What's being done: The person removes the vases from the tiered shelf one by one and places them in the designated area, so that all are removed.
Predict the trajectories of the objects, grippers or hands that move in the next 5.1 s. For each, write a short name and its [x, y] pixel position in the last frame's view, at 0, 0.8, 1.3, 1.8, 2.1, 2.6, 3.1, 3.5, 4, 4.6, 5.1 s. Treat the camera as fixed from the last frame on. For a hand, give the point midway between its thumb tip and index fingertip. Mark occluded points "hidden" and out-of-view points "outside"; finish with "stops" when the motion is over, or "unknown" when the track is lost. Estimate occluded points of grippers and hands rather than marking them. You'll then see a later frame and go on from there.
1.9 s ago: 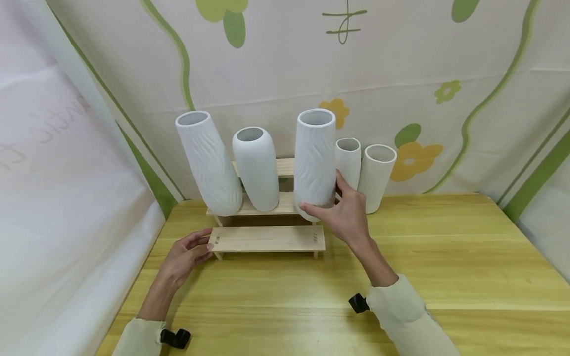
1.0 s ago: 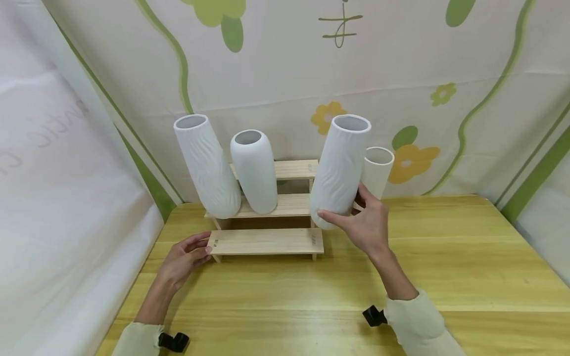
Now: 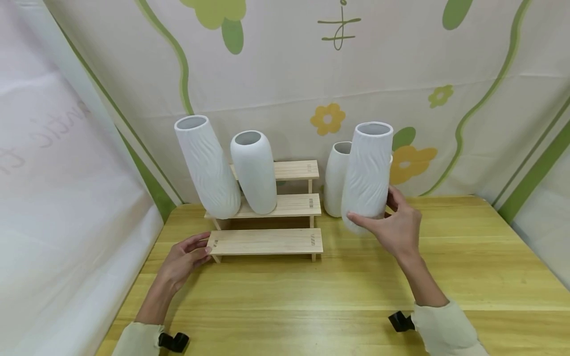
tall white textured vase: [368, 178] [405, 168] [416, 169] [419, 175] [415, 178] [409, 179] [408, 176] stops
right hand: [365, 200] [399, 190] [411, 189] [414, 192] [413, 193] [409, 192] [406, 189] [404, 187] [405, 188] [405, 194] [363, 188]

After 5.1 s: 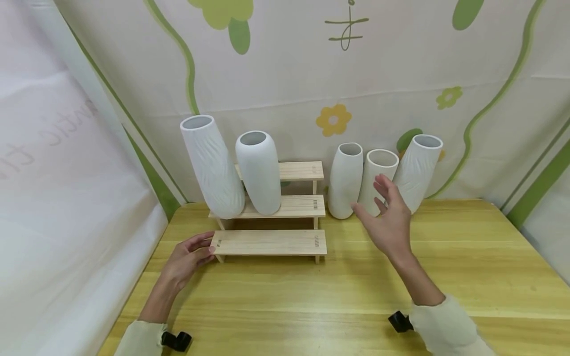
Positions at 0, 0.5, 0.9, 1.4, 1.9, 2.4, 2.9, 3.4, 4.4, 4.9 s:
smooth rounded white vase: [260, 173] [260, 173] [260, 173] [260, 173] [260, 173] [258, 174] [261, 174] [274, 174] [313, 175] [323, 175]
right hand: [368, 190] [331, 188] [306, 185] [286, 183] [275, 182] [268, 182] [267, 183] [279, 184] [316, 187] [327, 188]

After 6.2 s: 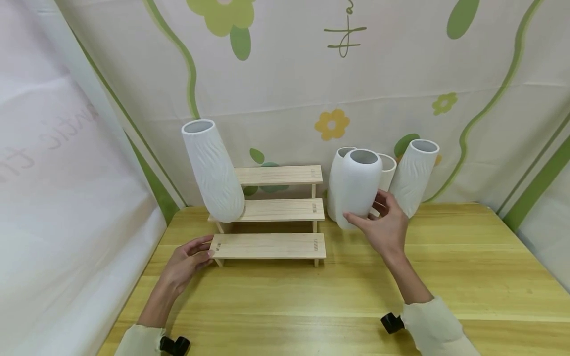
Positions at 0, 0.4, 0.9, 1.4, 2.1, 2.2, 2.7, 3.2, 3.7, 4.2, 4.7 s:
smooth rounded white vase: [358, 190] [363, 197] [366, 202] [368, 206] stops
right hand: [360, 202] [365, 208] [368, 213] [372, 216] [371, 219] [371, 219] [372, 219] [371, 222] [371, 234] [364, 239] [343, 229]

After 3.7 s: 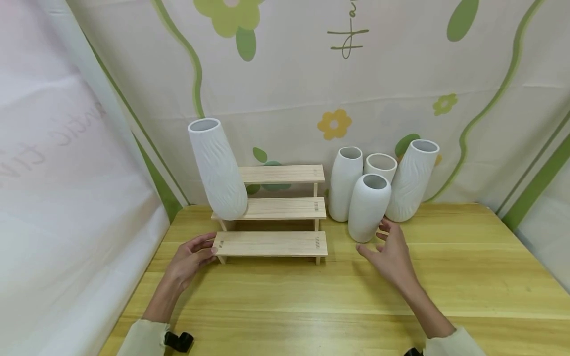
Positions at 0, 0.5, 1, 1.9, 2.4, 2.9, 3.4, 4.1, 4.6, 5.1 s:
tall white textured vase: [218, 170] [218, 170] [218, 170] [218, 170] [218, 170] [218, 170] [218, 170] [217, 170] [223, 170] [232, 169]
right hand: [372, 232] [365, 237] [344, 227] [314, 197] [288, 186] [258, 180] [237, 177] [221, 181] [224, 181] [235, 181]

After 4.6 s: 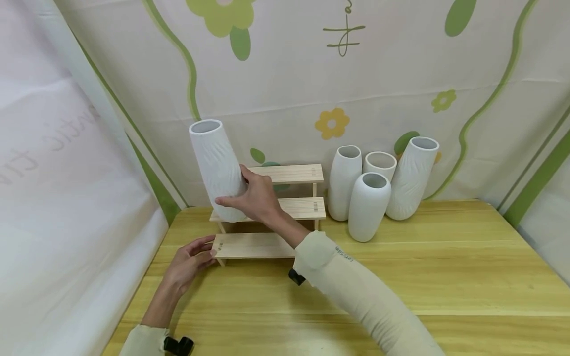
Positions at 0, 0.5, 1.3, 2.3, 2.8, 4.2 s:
tall white textured vase: [220, 171] [230, 170] [253, 168] [274, 168] [291, 167] [320, 178]
right hand: [221, 183] [232, 183] [254, 182] [274, 182] [290, 182] [320, 194]

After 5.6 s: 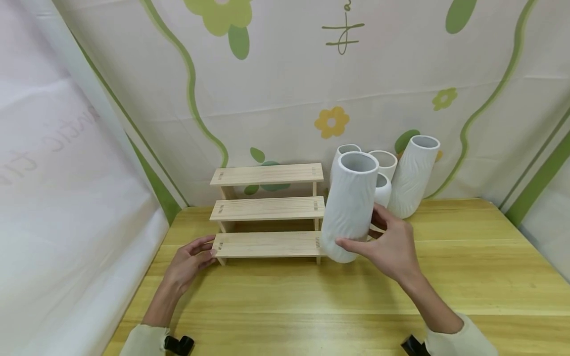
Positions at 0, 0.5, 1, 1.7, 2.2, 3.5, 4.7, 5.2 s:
tall white textured vase: [349, 207] [362, 215] [378, 220] [397, 223] [416, 221] [415, 211] [409, 202] [408, 201]
right hand: [348, 225] [362, 232] [378, 238] [399, 240] [417, 239] [416, 224] [411, 214] [409, 213]

